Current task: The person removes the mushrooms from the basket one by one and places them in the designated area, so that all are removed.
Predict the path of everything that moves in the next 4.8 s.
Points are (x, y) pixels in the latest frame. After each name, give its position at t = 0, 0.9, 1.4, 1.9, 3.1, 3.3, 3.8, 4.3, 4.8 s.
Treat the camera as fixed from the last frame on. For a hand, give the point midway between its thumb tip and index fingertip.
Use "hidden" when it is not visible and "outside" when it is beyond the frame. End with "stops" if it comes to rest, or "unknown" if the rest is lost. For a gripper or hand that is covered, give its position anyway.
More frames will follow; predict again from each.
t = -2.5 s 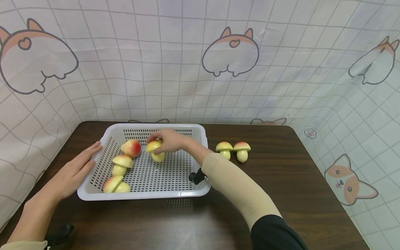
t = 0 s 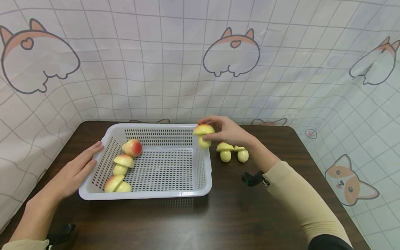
yellow toy mushroom with red-tipped cap: (204, 135) (238, 138) (255, 142) (262, 146) (257, 151) stops
right hand: (200, 131) (235, 133) (252, 136) (260, 140) (258, 144) (260, 139) (248, 124) (225, 122) (221, 133)

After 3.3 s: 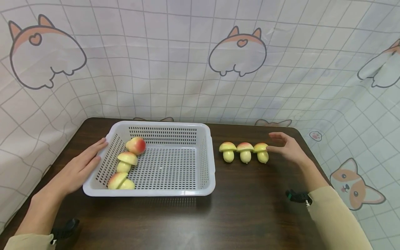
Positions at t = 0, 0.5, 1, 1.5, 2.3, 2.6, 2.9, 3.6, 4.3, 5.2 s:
right hand: (264, 140) (253, 124) (230, 122) (225, 132) (219, 143) (221, 143) (222, 148) (223, 147) (221, 136) (186, 122)

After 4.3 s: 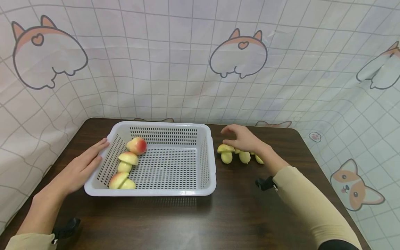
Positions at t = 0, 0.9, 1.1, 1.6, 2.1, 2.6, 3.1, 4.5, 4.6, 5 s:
right hand: (221, 137) (187, 123) (176, 124) (155, 134) (140, 146) (135, 152) (133, 158) (133, 160) stops

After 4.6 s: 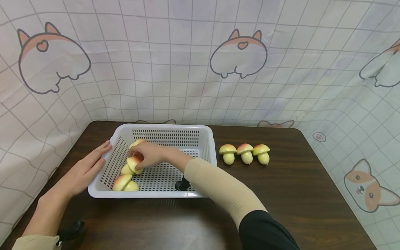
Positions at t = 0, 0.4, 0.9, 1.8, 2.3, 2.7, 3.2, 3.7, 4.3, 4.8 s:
yellow toy mushroom with red-tipped cap: (132, 166) (133, 167) (139, 167) (146, 166) (150, 157) (154, 150) (162, 147) (169, 146) (187, 144) (200, 144)
right hand: (135, 162) (136, 163) (141, 162) (145, 163) (146, 154) (150, 146) (158, 143) (165, 143) (183, 140) (196, 139)

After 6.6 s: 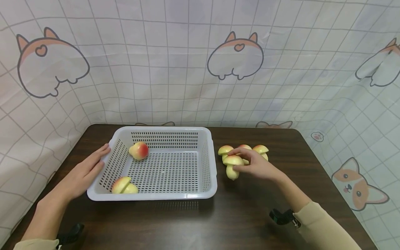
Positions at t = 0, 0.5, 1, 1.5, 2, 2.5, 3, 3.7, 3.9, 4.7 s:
yellow toy mushroom with red-tipped cap: (233, 166) (232, 173) stops
right hand: (228, 161) (228, 167) (228, 169) (228, 169) (230, 168) (232, 152) (211, 133) (168, 134) (158, 137) (141, 144)

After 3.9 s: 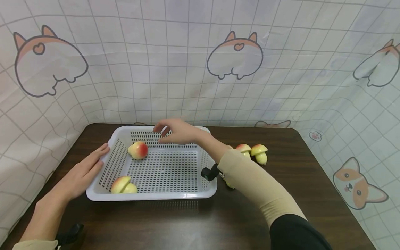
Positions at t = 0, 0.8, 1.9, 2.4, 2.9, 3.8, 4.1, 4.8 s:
yellow toy mushroom with red-tipped cap: (138, 150) (138, 150) (143, 158) (145, 158) (146, 157) (155, 149) (165, 149) (193, 150)
right hand: (158, 136) (140, 143) (141, 155) (142, 155) (142, 152) (150, 146) (159, 146) (188, 147)

